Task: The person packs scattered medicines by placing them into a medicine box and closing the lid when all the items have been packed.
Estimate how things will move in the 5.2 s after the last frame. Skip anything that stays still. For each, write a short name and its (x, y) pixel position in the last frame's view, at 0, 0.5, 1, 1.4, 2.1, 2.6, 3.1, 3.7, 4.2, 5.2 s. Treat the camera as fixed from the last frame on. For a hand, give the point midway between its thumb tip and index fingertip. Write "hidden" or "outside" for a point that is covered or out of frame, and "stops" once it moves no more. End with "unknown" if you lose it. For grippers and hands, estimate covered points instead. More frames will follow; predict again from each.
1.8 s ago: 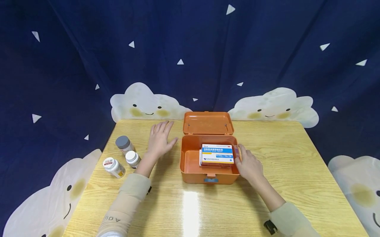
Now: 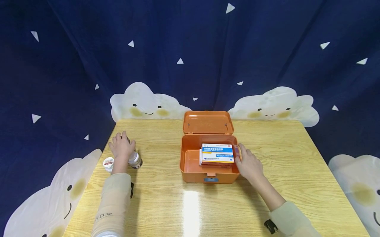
gray-capped medicine bottle: hidden (126, 144) (126, 144) (127, 144) (138, 139) (145, 135) (152, 129) (163, 125) (176, 128) (192, 137)
left hand: (131, 136) (127, 137) (127, 137) (129, 137) (139, 132) (146, 128) (153, 120) (165, 116) (180, 120) (196, 131)

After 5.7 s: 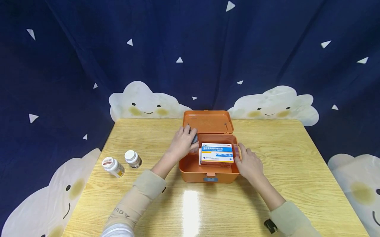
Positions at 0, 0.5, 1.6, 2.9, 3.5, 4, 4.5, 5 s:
left hand: (198, 136) (200, 141) (201, 144) (200, 145) (198, 140) (187, 139) (174, 138) (158, 140)

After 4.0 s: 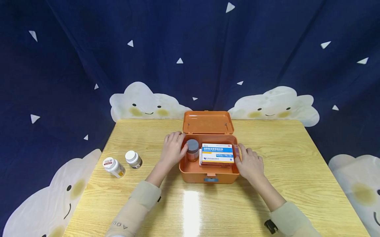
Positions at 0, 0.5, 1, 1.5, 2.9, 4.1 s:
left hand: (187, 139) (175, 138) (158, 140) (145, 146) (136, 152) (140, 150)

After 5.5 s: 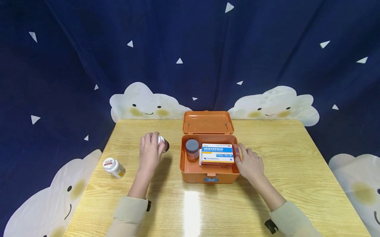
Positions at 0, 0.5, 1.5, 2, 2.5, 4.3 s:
small dark bottle with white cap: (162, 144) (173, 142) (191, 149) (193, 155) (194, 159) (194, 164)
left hand: (162, 138) (173, 136) (194, 145) (196, 150) (198, 154) (199, 163)

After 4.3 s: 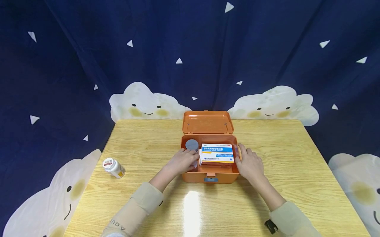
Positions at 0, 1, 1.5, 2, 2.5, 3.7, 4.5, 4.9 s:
left hand: (198, 163) (199, 165) (200, 165) (201, 155) (188, 143) (138, 139) (116, 152) (114, 157)

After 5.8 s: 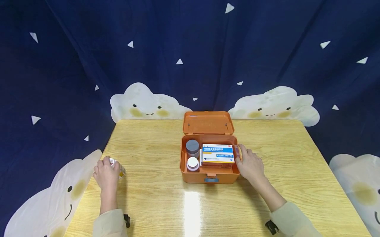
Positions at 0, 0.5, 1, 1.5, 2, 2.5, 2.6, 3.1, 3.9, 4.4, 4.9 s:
white bottle with yellow label: (117, 167) (121, 166) (129, 158) (139, 149) (149, 143) (161, 139) (164, 138) (177, 137) (201, 147) (208, 156) (209, 161)
left hand: (114, 160) (118, 158) (128, 150) (139, 143) (148, 138) (160, 134) (162, 133) (176, 132) (202, 142) (210, 149) (216, 155)

